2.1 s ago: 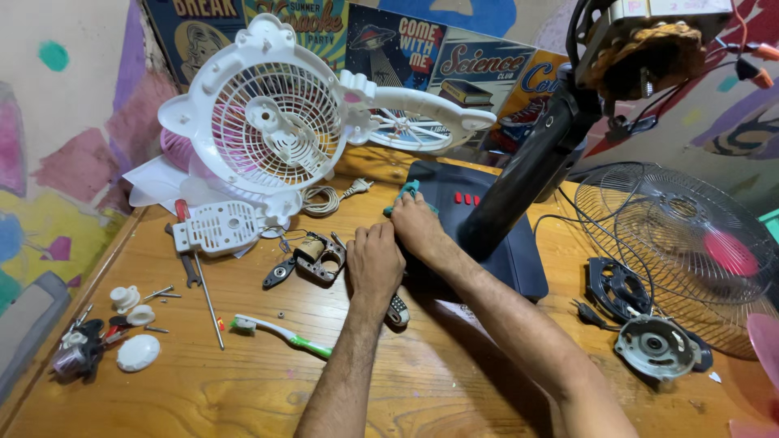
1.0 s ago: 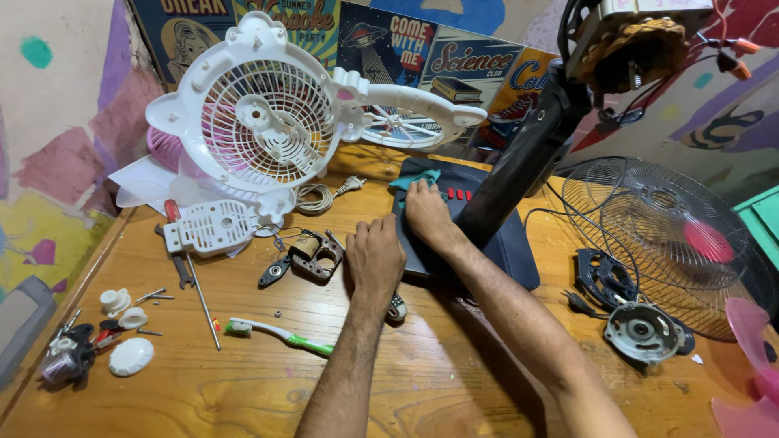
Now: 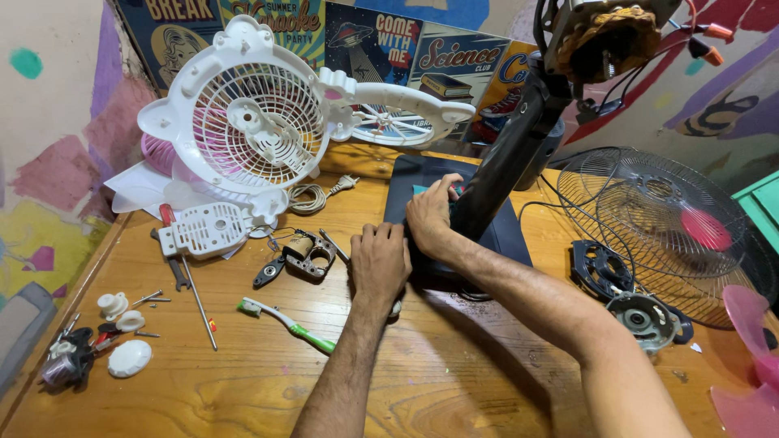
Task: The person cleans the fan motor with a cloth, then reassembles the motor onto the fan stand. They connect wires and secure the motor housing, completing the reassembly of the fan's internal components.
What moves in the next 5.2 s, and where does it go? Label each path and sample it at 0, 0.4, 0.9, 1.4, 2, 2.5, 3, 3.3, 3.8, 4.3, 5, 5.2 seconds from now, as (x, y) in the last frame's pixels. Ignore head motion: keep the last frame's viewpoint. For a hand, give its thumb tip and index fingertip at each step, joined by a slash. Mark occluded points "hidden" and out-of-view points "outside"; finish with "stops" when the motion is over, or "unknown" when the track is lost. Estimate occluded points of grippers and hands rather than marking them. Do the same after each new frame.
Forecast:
teal cleaning cloth: (424, 191) (446, 193) (443, 190) (439, 212) (495, 272) (574, 241) (569, 248) stops
silver motor housing with gearbox: (641, 321) (641, 321) (641, 321) (641, 321) (641, 321) (641, 321) (641, 321) (642, 317) (655, 319) (668, 310) (651, 296) (656, 280)
left hand: (404, 241)/(398, 231) (404, 247)/(398, 238) (403, 241)/(398, 237) (397, 234)/(395, 231) (450, 260)/(458, 247) (530, 292)/(533, 279) (588, 325)/(591, 283) (653, 369)/(657, 282) (662, 350)/(681, 289) (670, 348)/(718, 291) (635, 301)/(683, 310) (640, 302)/(692, 298)
right hand: (430, 215)/(439, 209) (414, 200)/(419, 195) (406, 186)/(407, 180) (410, 235)/(409, 227) (526, 261)/(509, 254) (613, 206)/(613, 198) (622, 256)/(614, 243) (667, 291)/(649, 278) (710, 340)/(680, 299) (704, 343)/(690, 286) (679, 334)/(666, 279) (672, 320)/(672, 271)

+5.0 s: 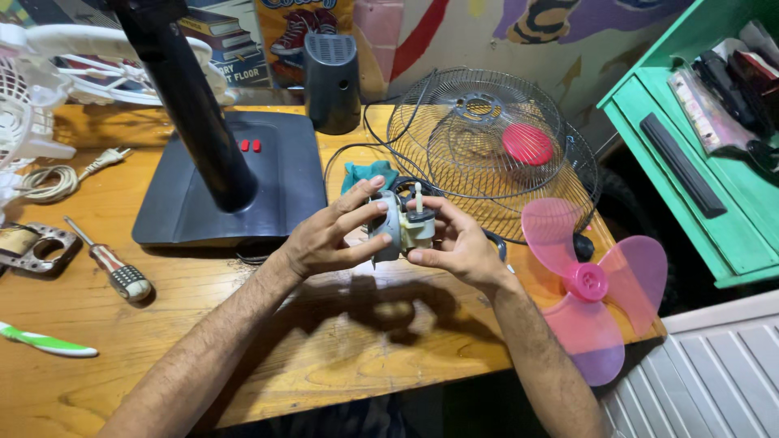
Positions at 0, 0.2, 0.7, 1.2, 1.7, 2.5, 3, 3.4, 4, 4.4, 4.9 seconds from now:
silver motor housing with gearbox: (400, 225) (395, 207) (326, 151) (287, 122) (278, 64) outside outside outside outside outside outside
left hand: (373, 234)/(387, 235) (369, 234)/(376, 222) (312, 193)/(287, 150) (248, 194)/(199, 121) (175, 22)/outside outside outside outside outside outside outside
right hand: (413, 258)/(412, 204) (403, 246)/(410, 195) (327, 206)/(353, 146) (288, 170)/(322, 114) (275, 119)/(320, 61) outside outside outside outside outside outside

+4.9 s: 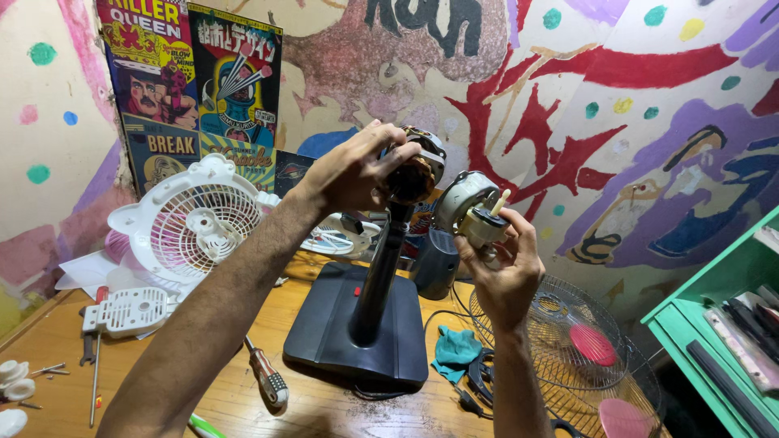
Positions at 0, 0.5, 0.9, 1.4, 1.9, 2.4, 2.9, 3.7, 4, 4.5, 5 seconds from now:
silver motor housing with gearbox: (472, 209) (475, 208) (473, 208) (468, 205) (449, 200) (433, 197) (428, 188) (426, 182) (425, 182) stops
fan motor with copper windings: (411, 168) (407, 168) (413, 168) (423, 165) (424, 161) (421, 155) (423, 150) (422, 147) stops
left hand: (402, 200)/(417, 145) (392, 208)/(407, 140) (396, 199)/(410, 144) (404, 199)/(416, 139) (406, 201)/(417, 140) (410, 204)/(417, 140) (404, 198)/(416, 139) (396, 191)/(414, 126) (395, 192)/(412, 126) (396, 196)/(422, 128) (391, 196)/(421, 128)
right hand: (459, 238)/(500, 209) (465, 235)/(504, 210) (461, 236)/(500, 210) (454, 232)/(495, 206) (436, 230)/(476, 201) (418, 228)/(459, 198) (414, 218)/(453, 191) (406, 212)/(442, 188) (403, 213)/(439, 186) (404, 223)/(436, 184) (433, 172)/(446, 140)

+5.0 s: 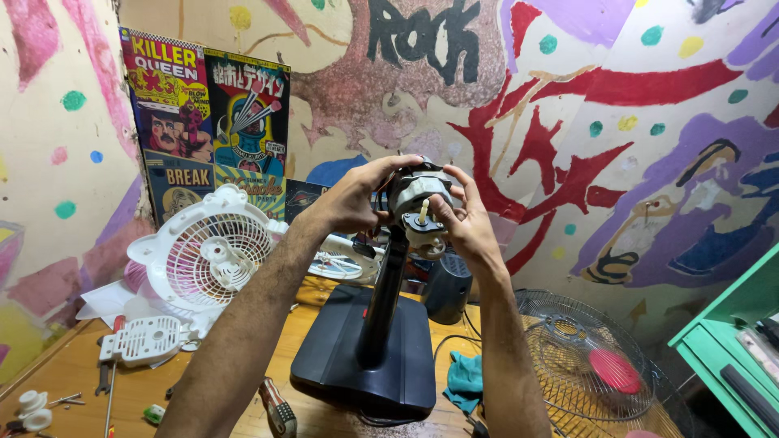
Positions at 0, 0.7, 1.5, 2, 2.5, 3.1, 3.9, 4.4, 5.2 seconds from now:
left hand: (395, 223)/(421, 159) (397, 216)/(421, 156) (390, 179)/(415, 149) (398, 177)/(412, 149) (399, 226)/(424, 157) (396, 223)/(423, 161) (386, 217)/(423, 161) stops
right hand: (434, 199)/(448, 168) (437, 185)/(432, 169) (441, 187)/(434, 171) (442, 188)/(450, 162) (439, 191)/(447, 161) (437, 189)/(443, 162) (428, 187)/(441, 162) (425, 186)/(426, 168) (425, 185)/(430, 159)

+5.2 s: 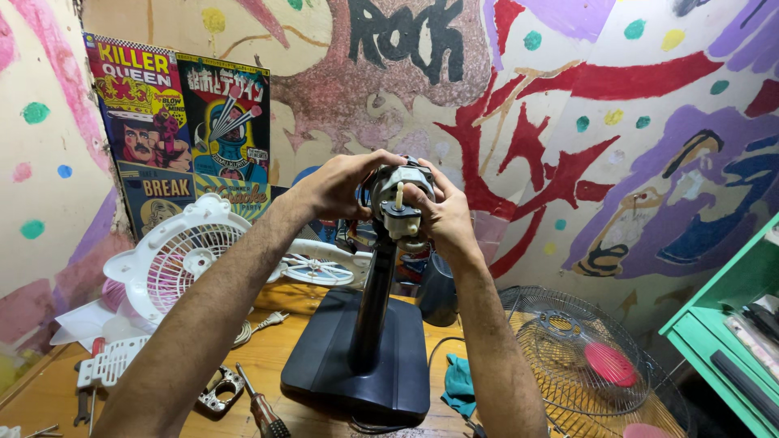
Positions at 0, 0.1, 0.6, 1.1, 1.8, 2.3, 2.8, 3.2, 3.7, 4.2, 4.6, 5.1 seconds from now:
silver motor housing with gearbox: (402, 200) (400, 201) (399, 201) (399, 203) (401, 207) (400, 216) stops
small metal bolt: hidden hidden hidden hidden hidden hidden hidden (557, 429) (557, 429) (554, 426) (558, 396) (589, 353)
left hand: (374, 219)/(404, 160) (373, 222)/(403, 160) (384, 241)/(398, 146) (382, 245)/(398, 151) (385, 249)/(399, 159) (397, 240)/(381, 169) (446, 302)/(448, 277) (494, 378)/(499, 357) (523, 425)/(522, 408) (528, 422)/(524, 408) (545, 418)/(545, 401) (563, 360)/(571, 345)
right hand: (410, 187)/(414, 161) (408, 188)/(414, 161) (406, 190)/(422, 161) (404, 195)/(426, 165) (401, 205)/(427, 168) (431, 219)/(450, 183) (465, 287)/(488, 237) (533, 365)/(532, 340) (568, 429)/(553, 415) (557, 433)/(548, 425) (557, 417)/(554, 407) (576, 359)/(583, 344)

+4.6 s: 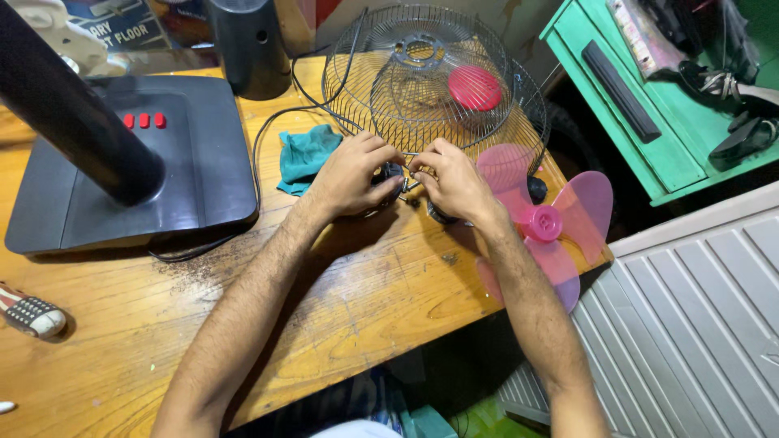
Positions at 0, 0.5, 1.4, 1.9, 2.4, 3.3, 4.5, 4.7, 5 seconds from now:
small metal bolt: (407, 156) (411, 80) (326, 35) (317, 35) (316, 33) (320, 42) (308, 29) (308, 34) (314, 22)
left hand: (401, 183)/(399, 165) (401, 108)/(407, 82) (328, 47)/(321, 77) (322, 47)/(322, 72) (325, 49)/(327, 72) (322, 46)/(320, 80) (307, 33)/(311, 77) (302, 32)/(313, 86) (299, 31)/(323, 55)
right hand: (418, 176)/(415, 167) (420, 101)/(428, 75) (350, 65)/(352, 46) (348, 62)/(344, 45) (345, 63)/(342, 40) (345, 60)/(342, 58) (333, 70)/(335, 49) (331, 72)/(333, 50) (338, 73)/(341, 49)

